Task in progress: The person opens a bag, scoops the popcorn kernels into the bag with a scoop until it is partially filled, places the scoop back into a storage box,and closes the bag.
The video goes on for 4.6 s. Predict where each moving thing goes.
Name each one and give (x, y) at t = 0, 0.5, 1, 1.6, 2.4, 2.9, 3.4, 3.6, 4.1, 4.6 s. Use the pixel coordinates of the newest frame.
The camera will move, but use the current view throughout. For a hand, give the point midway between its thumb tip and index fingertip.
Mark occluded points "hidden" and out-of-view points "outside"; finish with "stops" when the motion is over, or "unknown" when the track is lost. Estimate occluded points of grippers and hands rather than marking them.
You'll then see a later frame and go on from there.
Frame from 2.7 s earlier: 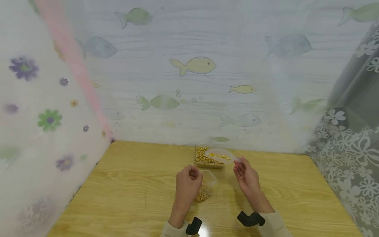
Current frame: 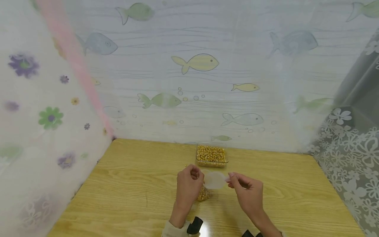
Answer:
translucent plastic scoop: (214, 180) (226, 167) (224, 157) (221, 156) (221, 156) (219, 156) (218, 151) (218, 151) (219, 147) (217, 152)
small clear plastic bag with kernels: (204, 192) (204, 189) (204, 189) (205, 188) (206, 188) (206, 187) (204, 182) stops
right hand: (227, 175) (245, 161) (237, 154) (229, 152) (232, 153) (232, 154) (233, 152) (233, 152) (234, 152) (235, 156)

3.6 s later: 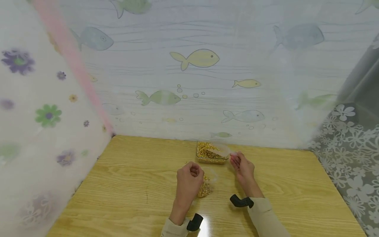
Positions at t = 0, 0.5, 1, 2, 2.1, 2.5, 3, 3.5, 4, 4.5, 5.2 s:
translucent plastic scoop: (219, 151) (220, 147) (218, 152) (224, 171) (224, 172) (223, 176) (218, 179) (219, 180) (216, 178) (220, 176) (229, 159)
small clear plastic bag with kernels: (206, 185) (206, 185) (206, 187) (207, 193) (207, 193) (206, 194) (205, 195) (205, 196) (204, 193) stops
right hand: (234, 151) (235, 152) (237, 156) (244, 169) (244, 169) (239, 171) (235, 170) (234, 172) (231, 172) (236, 170) (244, 158)

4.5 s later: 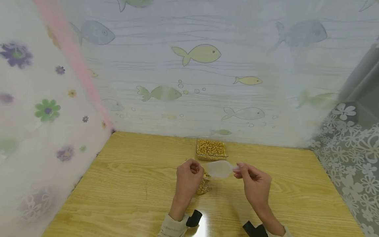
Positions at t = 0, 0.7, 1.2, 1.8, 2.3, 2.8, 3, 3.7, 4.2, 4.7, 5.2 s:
translucent plastic scoop: (220, 169) (229, 153) (225, 151) (221, 150) (219, 150) (220, 153) (219, 151) (221, 147) (227, 150) (217, 159) (217, 163)
small clear plastic bag with kernels: (204, 184) (205, 183) (205, 182) (206, 183) (206, 182) (208, 187) (208, 187) (208, 188) (205, 181) (201, 174) (201, 176)
left hand: (200, 167) (201, 167) (202, 166) (203, 167) (202, 167) (204, 171) (204, 171) (204, 171) (201, 166) (199, 158) (200, 159)
right hand: (237, 164) (245, 153) (235, 149) (232, 147) (232, 147) (233, 151) (233, 151) (239, 150) (245, 153) (237, 158) (236, 160)

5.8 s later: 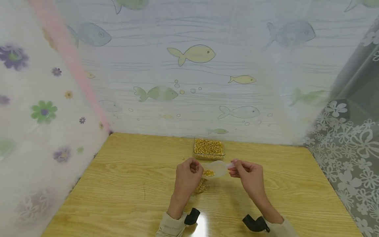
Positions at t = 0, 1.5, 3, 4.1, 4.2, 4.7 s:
translucent plastic scoop: (215, 169) (219, 167) (223, 149) (215, 150) (215, 149) (215, 147)
right hand: (231, 160) (235, 161) (234, 145) (228, 148) (228, 148) (230, 149)

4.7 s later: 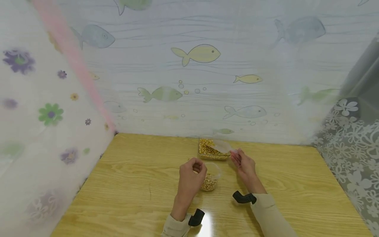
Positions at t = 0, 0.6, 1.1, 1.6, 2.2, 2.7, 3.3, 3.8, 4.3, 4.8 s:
translucent plastic scoop: (220, 146) (221, 145) (220, 143) (219, 154) (222, 166) (220, 166) (218, 168) (224, 164) (232, 150) (227, 149)
right hand: (235, 149) (237, 148) (238, 147) (240, 154) (242, 161) (240, 158) (235, 161) (243, 156) (241, 148) (230, 148)

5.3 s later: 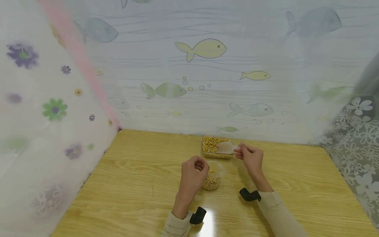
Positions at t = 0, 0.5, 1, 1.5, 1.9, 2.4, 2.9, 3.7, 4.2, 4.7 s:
translucent plastic scoop: (225, 147) (225, 147) (224, 144) (225, 140) (226, 140) (231, 152) (231, 159) (227, 168) (239, 152) (234, 147)
right hand: (238, 143) (239, 145) (240, 146) (242, 143) (245, 144) (252, 151) (253, 155) (246, 161) (257, 149) (239, 144)

